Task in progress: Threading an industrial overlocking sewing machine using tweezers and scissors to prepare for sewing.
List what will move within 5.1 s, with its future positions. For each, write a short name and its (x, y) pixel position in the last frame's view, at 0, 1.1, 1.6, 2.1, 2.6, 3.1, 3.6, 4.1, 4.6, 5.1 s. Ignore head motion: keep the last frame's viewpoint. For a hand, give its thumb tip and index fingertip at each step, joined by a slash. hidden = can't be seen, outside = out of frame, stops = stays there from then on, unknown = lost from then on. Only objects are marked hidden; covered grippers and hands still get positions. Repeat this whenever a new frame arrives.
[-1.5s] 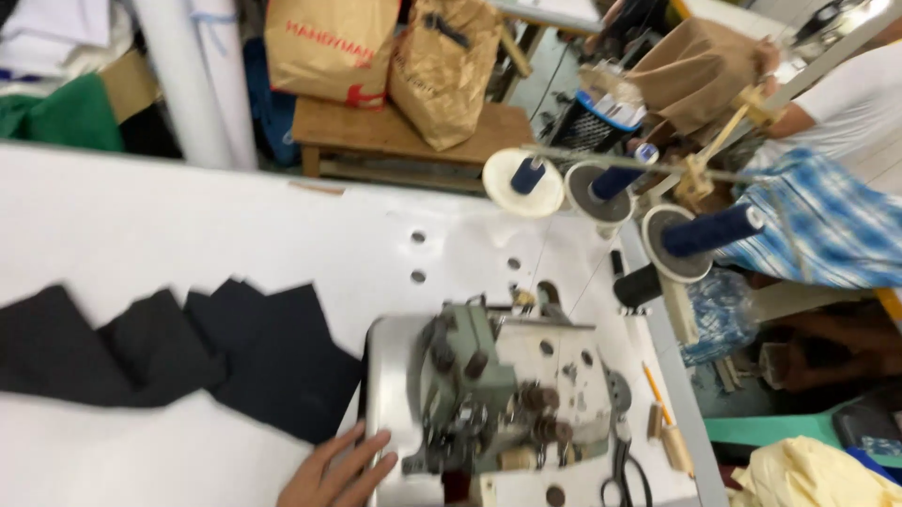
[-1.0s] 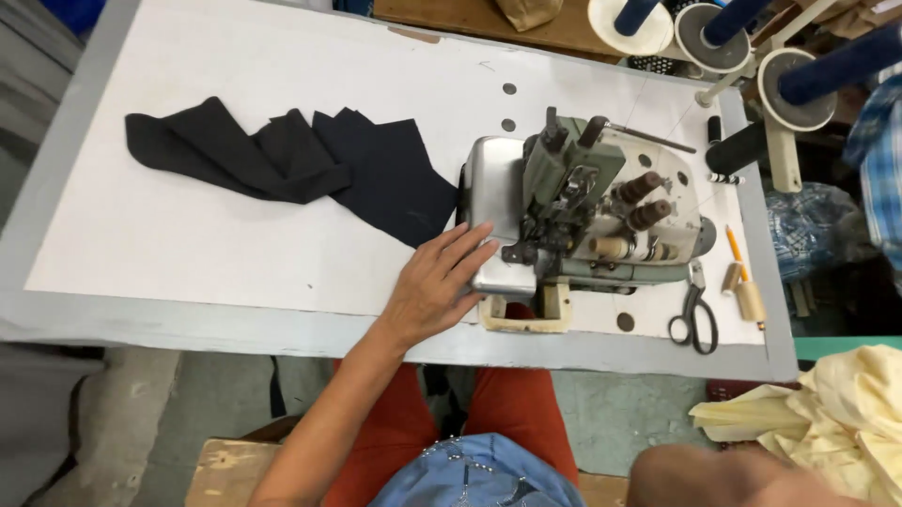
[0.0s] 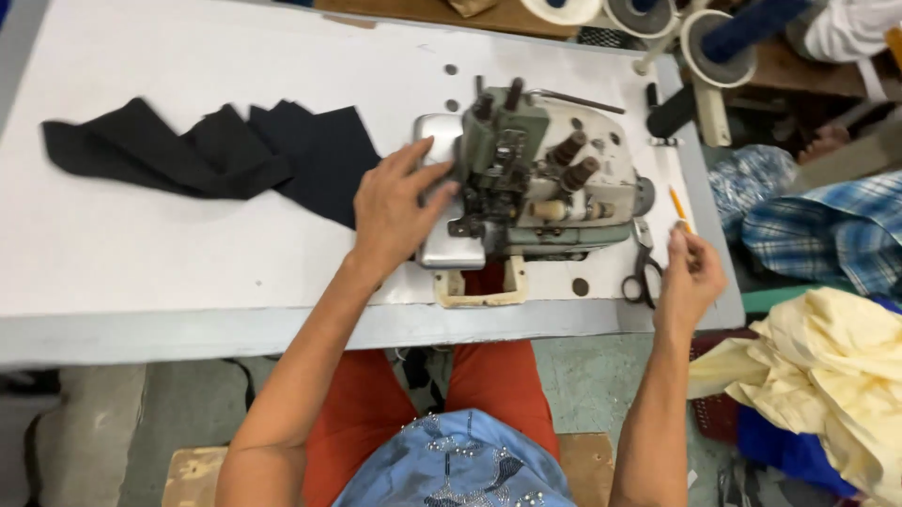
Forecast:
metal tweezers: hidden hidden hidden hidden hidden (715, 272) (737, 331) (724, 324) (580, 309) (543, 273)
dark sewing thread: hidden (441, 170) (441, 168) (441, 168) (440, 175) (440, 182) (437, 181) (433, 180) (485, 262) (506, 262)
left hand: (451, 184)/(448, 163) (447, 167)/(443, 142) (447, 167)/(443, 142) (448, 167)/(444, 143) (442, 163)/(442, 141) (408, 144)/(417, 126) (524, 167)/(525, 166) (494, 245)/(496, 239) (478, 284)/(485, 277) (511, 316)/(527, 304)
right hand: (679, 234)/(678, 235) (647, 159)/(664, 198) (649, 181)/(644, 177) (650, 188)/(653, 205) (649, 201)/(646, 177) (691, 243)/(693, 245) (756, 302)/(735, 290) (785, 304)/(731, 304) (586, 277)/(552, 286) (494, 268)/(497, 266)

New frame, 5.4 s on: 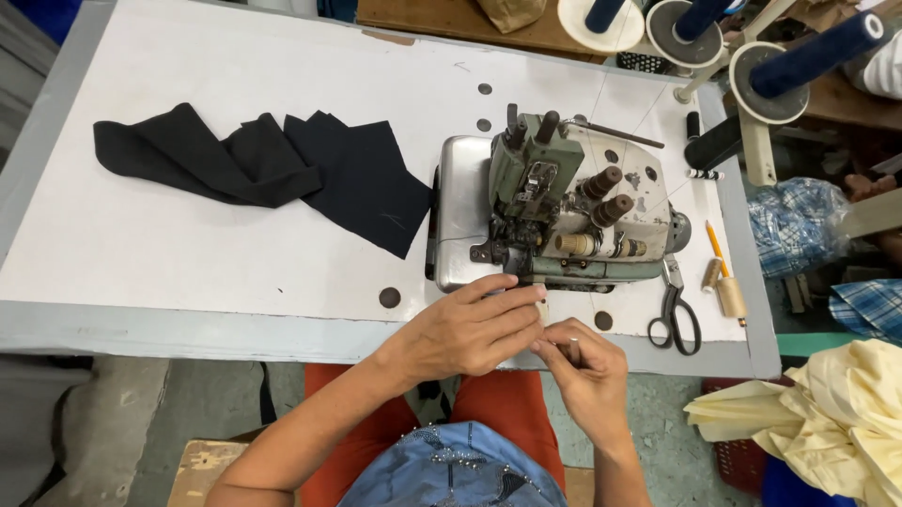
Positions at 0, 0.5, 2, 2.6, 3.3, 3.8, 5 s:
black-handled scissors: (672, 303) (672, 303) (592, 380) (580, 376) (689, 354) (681, 302) (673, 303)
metal tweezers: (575, 348) (643, 349) (614, 445) (608, 436) (686, 432) hidden hidden
dark sewing thread: hidden hidden (583, 272) (579, 280) hidden hidden (497, 284)
left hand: (533, 323)/(534, 322) (522, 295)/(526, 308) (572, 288)/(570, 262) (574, 297)/(571, 270) (564, 329)/(561, 318) (524, 328)/(534, 330) (503, 308)/(510, 303)
right hand: (533, 341)/(534, 349) (623, 337)/(629, 327) (610, 466)/(586, 439) (589, 456)/(577, 434) (648, 402)/(658, 410) (661, 325)/(681, 335) (555, 324)/(533, 308)

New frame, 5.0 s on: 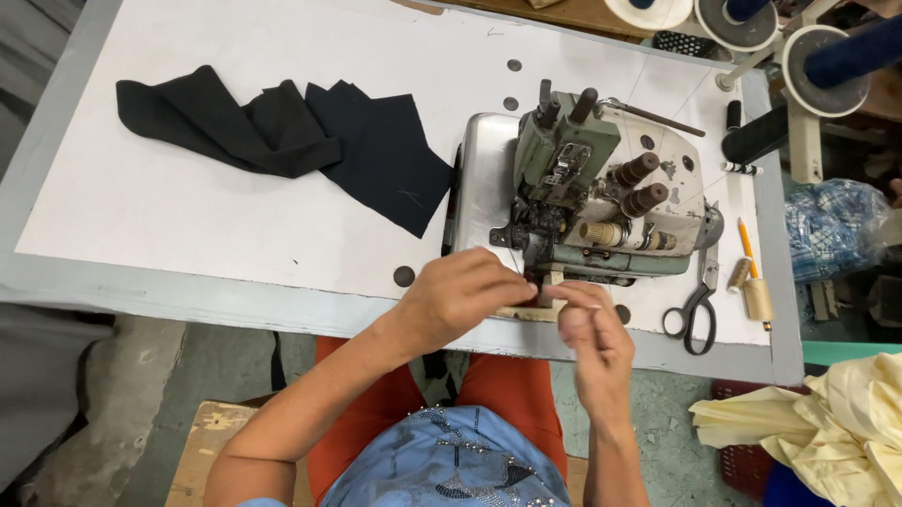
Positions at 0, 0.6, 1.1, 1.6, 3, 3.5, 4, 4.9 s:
metal tweezers: hidden (569, 329) (598, 359) (560, 336) (554, 284) (556, 276) (557, 267) (554, 264)
dark sewing thread: (516, 266) (511, 263) (515, 269) (511, 267) (519, 244) hidden hidden hidden
left hand: (520, 292)/(529, 287) (487, 276)/(481, 273) (493, 277)/(511, 284) (502, 278)/(522, 285) (448, 268)/(461, 252) (442, 264)/(455, 254) stops
right hand: (572, 312)/(551, 293) (548, 326)/(541, 321) (565, 343)/(576, 317) (528, 318)/(550, 318) (537, 267)/(540, 275) (538, 251)/(536, 256) (537, 242)/(537, 245) (536, 240)/(535, 246)

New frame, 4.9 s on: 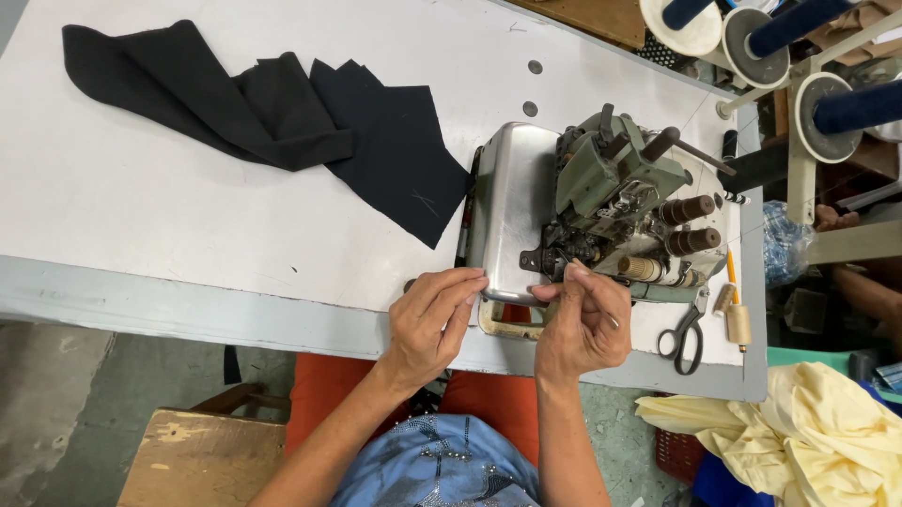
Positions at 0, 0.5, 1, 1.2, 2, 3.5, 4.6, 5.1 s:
metal tweezers: (595, 297) (592, 297) (590, 298) (592, 299) (594, 293) (594, 295) (595, 302) (688, 427)
left hand: (470, 287)/(486, 280) (469, 287)/(486, 279) (468, 288)/(485, 281) (470, 288)/(485, 281) (470, 288)/(484, 280) (474, 288)/(487, 280) (472, 289)/(486, 280) (570, 318)/(578, 314)
right hand: (575, 270)/(575, 277) (574, 269)/(574, 276) (573, 270)/(571, 276) (573, 272)/(574, 278) (580, 270)/(575, 274) (579, 272)/(573, 274) (579, 275)/(573, 279) (675, 430)/(674, 422)

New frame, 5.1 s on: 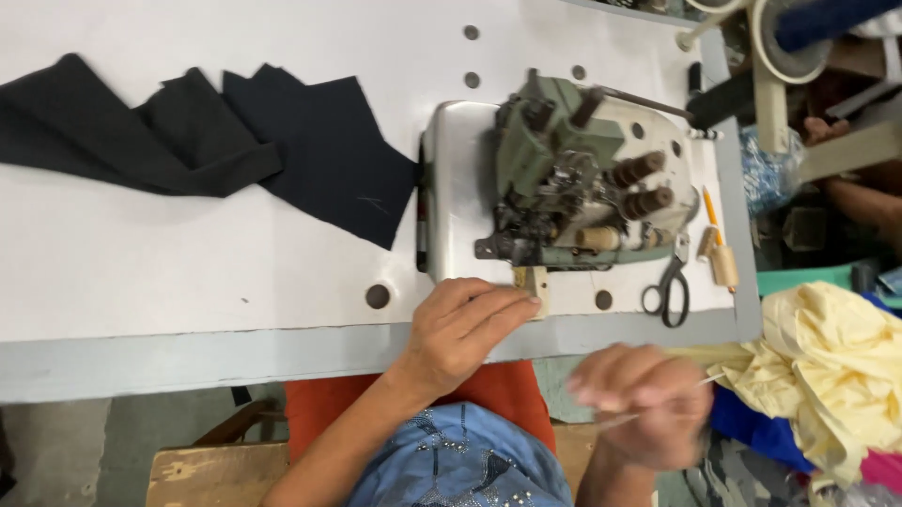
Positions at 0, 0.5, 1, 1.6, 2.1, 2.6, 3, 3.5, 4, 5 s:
metal tweezers: (655, 403) hidden hidden hidden (695, 190) (695, 191) (707, 201) (766, 347) (627, 353) (554, 373)
left hand: (524, 306)/(532, 300) (503, 319)/(515, 313) (461, 287)/(473, 278) (459, 265)/(473, 258) (549, 185)/(598, 199) (578, 171)/(583, 206) (592, 174)/(592, 202) (559, 345)/(561, 349) (485, 325)/(479, 318) (489, 314)/(503, 317)
right hand: (644, 407)/(640, 401) (697, 166)/(693, 202) (691, 159)/(710, 201) (697, 173)/(686, 182) (689, 181)/(689, 214) (683, 191)/(684, 208) (697, 191)/(710, 222) (816, 341)/(748, 307) (626, 353)/(597, 331) (537, 361)/(551, 369)

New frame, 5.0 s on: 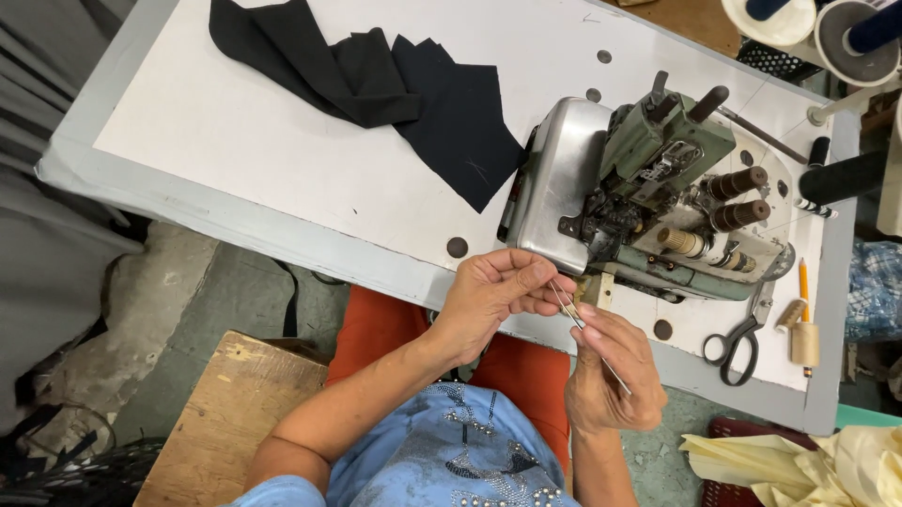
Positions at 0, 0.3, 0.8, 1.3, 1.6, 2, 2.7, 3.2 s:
metal tweezers: (592, 339) (587, 338) (612, 325) (616, 324) (615, 326) (619, 333) (616, 393) (617, 381)
left hand: (548, 269)/(559, 279) (546, 272)/(557, 282) (507, 250)/(526, 244) (560, 275)/(579, 271) (563, 278)/(568, 279) (544, 255)/(555, 263) (580, 206)/(607, 213) (659, 173)/(649, 194)
right hand: (578, 326)/(590, 334) (578, 331)/(584, 336) (601, 320)/(614, 324) (604, 318)/(617, 323) (590, 314)/(617, 314) (593, 315)/(611, 312) (586, 369)/(598, 366) (599, 370)/(601, 362)

